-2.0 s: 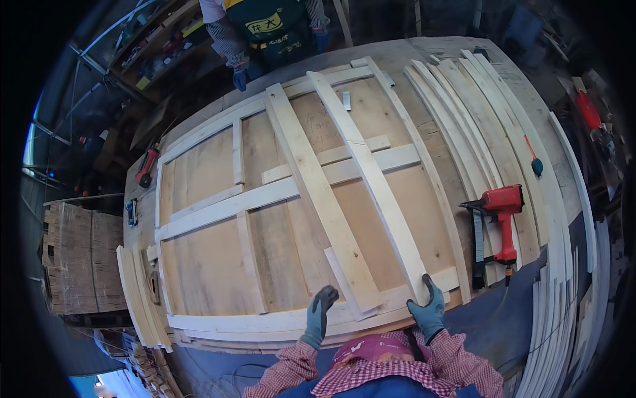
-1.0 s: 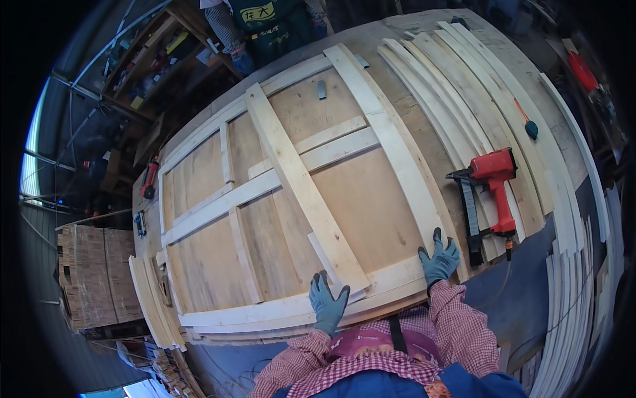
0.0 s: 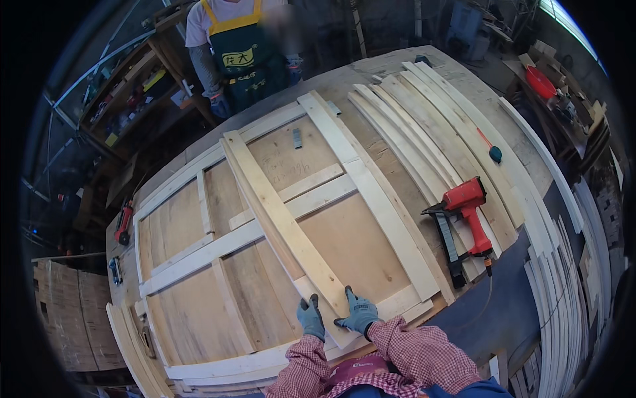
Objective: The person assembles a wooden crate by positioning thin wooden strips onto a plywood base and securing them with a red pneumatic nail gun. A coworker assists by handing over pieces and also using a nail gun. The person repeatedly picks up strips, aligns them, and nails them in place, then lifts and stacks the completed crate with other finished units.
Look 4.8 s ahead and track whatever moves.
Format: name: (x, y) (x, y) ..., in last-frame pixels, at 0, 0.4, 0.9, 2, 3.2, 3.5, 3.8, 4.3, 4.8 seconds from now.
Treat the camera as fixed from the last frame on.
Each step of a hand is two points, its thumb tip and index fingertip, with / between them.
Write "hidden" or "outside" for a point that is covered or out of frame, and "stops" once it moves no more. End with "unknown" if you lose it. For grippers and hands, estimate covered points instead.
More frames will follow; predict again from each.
pale knotted wooden plank: (279, 216) (279, 224) (286, 215) (233, 253) (231, 248) (231, 245) stops
tan plank with white end: (267, 225) (246, 243) (191, 271) (152, 310) (151, 299) (143, 293) (149, 292) stops
left hand: (314, 294)/(312, 294) (269, 322)/(272, 333) (273, 384)/(275, 381) (207, 381)/(211, 382) (183, 341)/(182, 343) (182, 341)/(173, 338) (198, 346)/(179, 341) (193, 351)/(182, 347) (185, 354)/(189, 356)
right hand: (336, 324)/(351, 289) (332, 310)/(342, 298) (347, 295)/(355, 282) (275, 340)/(287, 324) (280, 339)/(298, 327) (281, 338)/(300, 326) (283, 338)/(301, 328) (285, 338)/(303, 327) (284, 339)/(305, 332)

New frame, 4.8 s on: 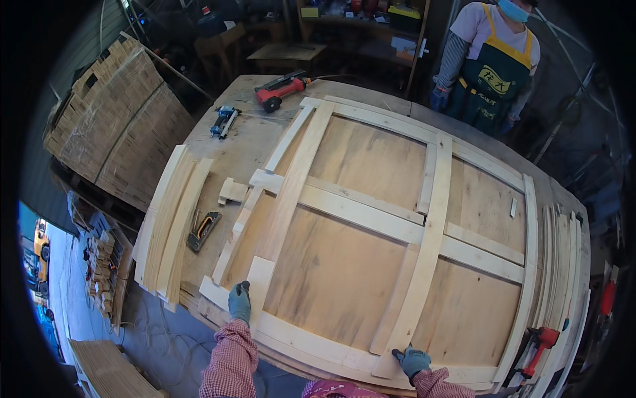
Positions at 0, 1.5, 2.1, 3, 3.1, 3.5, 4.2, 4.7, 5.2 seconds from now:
pale knotted wooden plank: (432, 242) (442, 250) stops
tan plank with white end: (290, 194) (356, 216) stops
beige wooden strip: (568, 311) (568, 311) (548, 309) (559, 309) (560, 309) (560, 310) (563, 317) stops
left hand: (243, 284)/(244, 287) (392, 361)/(405, 344) (424, 396)/(422, 385) (438, 395)/(434, 386) (437, 395)/(433, 387) (440, 394)/(437, 386) (445, 393)/(441, 383) (441, 393)/(434, 385) (425, 387)/(424, 379)
right hand: (394, 351)/(409, 354) (481, 393)/(486, 391) (520, 371)/(524, 376) (516, 375)/(524, 372) (515, 375)/(524, 372) (520, 374)/(529, 371) (517, 374)/(527, 370) (533, 370)/(539, 373) (531, 368)/(537, 368)

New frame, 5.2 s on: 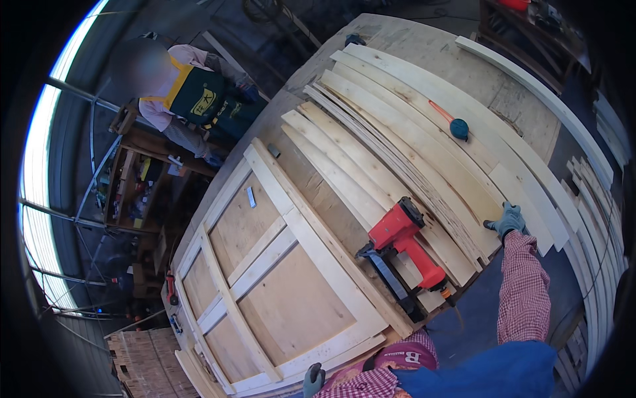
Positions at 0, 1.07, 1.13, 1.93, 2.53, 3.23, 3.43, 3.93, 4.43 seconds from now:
yellowish wooden strip: (427, 147) (424, 148) (424, 146) (413, 147) (416, 147) (415, 148) (416, 147) (407, 149) (410, 153)
left hand: (319, 372)/(315, 366) (328, 369)/(325, 364) (328, 369)/(325, 363) (329, 371)/(327, 366) stops
right hand: (486, 225)/(508, 204) (475, 237)/(493, 220) (475, 238)/(494, 221) (474, 239)/(490, 220) (475, 244)/(489, 220) (470, 251)/(485, 228) (470, 251)/(483, 229) (474, 248)/(485, 224) (449, 272)/(474, 233)

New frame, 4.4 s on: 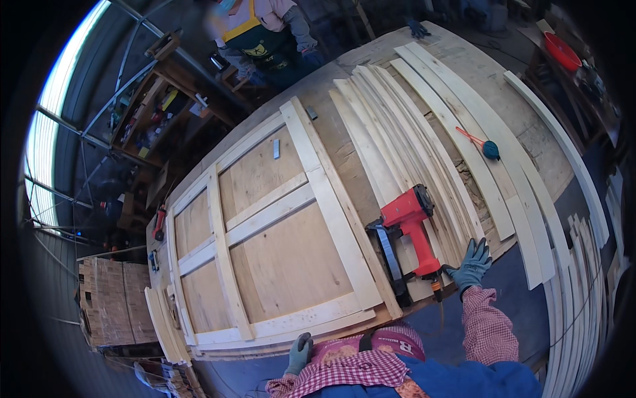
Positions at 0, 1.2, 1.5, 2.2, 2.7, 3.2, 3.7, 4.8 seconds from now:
red pneumatic nail gun: (408, 223) (408, 223) (408, 223) (408, 223) (422, 213) (422, 218) (424, 220) (393, 237)
left hand: (310, 341)/(308, 336) (308, 343)/(306, 339) (309, 343)/(307, 338) (310, 345)/(309, 340) (306, 347)/(304, 342) (320, 330)/(307, 313) (368, 315)/(356, 291) (373, 307)/(358, 285)
right hand: (445, 269)/(476, 239) (469, 253)/(492, 219) (471, 251)/(494, 217) (428, 288)/(446, 253) (463, 266)/(468, 246) (443, 244)/(449, 220) (430, 243)/(442, 221) (393, 263)/(410, 235)

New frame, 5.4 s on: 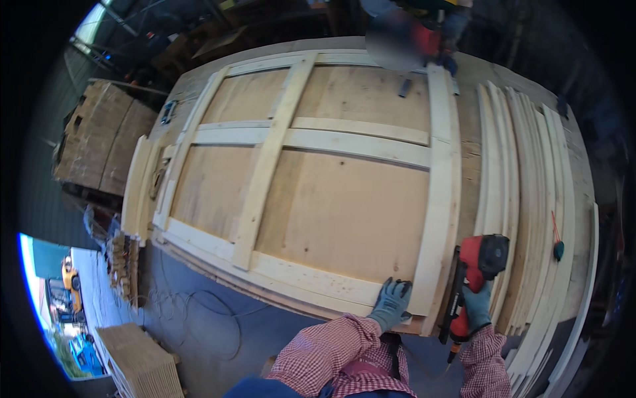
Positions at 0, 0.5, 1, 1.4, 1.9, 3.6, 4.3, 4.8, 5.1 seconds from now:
red pneumatic nail gun: (477, 271) (479, 271) (472, 334) (475, 337) (461, 337) (253, 283) (247, 280) (238, 279) (237, 272)
left hand: (408, 315)/(410, 283) (399, 309)/(403, 279) (396, 303)/(405, 276) (402, 304)/(407, 276) (407, 305)/(409, 277) (243, 245)/(240, 232) (250, 269)/(241, 232) unknown
right hand: (465, 284)/(477, 271) (464, 283)/(464, 281) (452, 348)/(455, 343) (459, 352)/(458, 352) (450, 356)/(450, 360) (258, 305)/(266, 300) (257, 306)/(259, 309) (252, 307)/(252, 313) (248, 299)/(250, 305)

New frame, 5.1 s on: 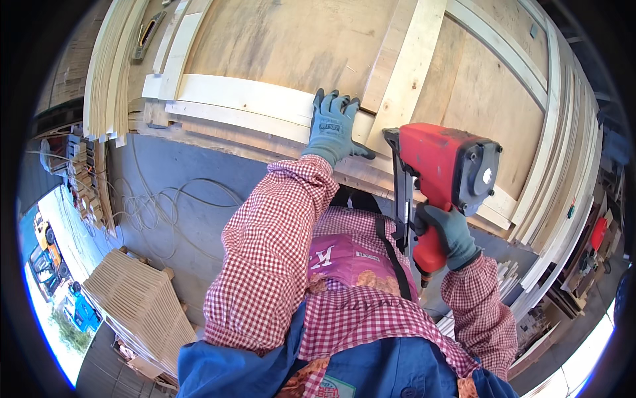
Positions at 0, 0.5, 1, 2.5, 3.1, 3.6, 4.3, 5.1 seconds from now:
red pneumatic nail gun: (439, 177) (441, 181) (247, 104) (173, 88) (164, 95) (217, 155) (372, 303) (542, 239)
left hand: (369, 155)/(353, 99) (359, 152)/(353, 98) (169, 107)/(155, 78) (177, 102)/(168, 68) (177, 102)/(169, 69) (172, 105)/(165, 75) (262, 121)/(261, 89) (509, 84)/(517, 59)
right hand: (424, 212)/(425, 220) (429, 216)/(428, 221) (240, 141)/(242, 144) (162, 123)/(166, 130) (157, 127)/(156, 136) (197, 187)/(218, 163) (349, 316)/(363, 314) (533, 251)/(534, 246)

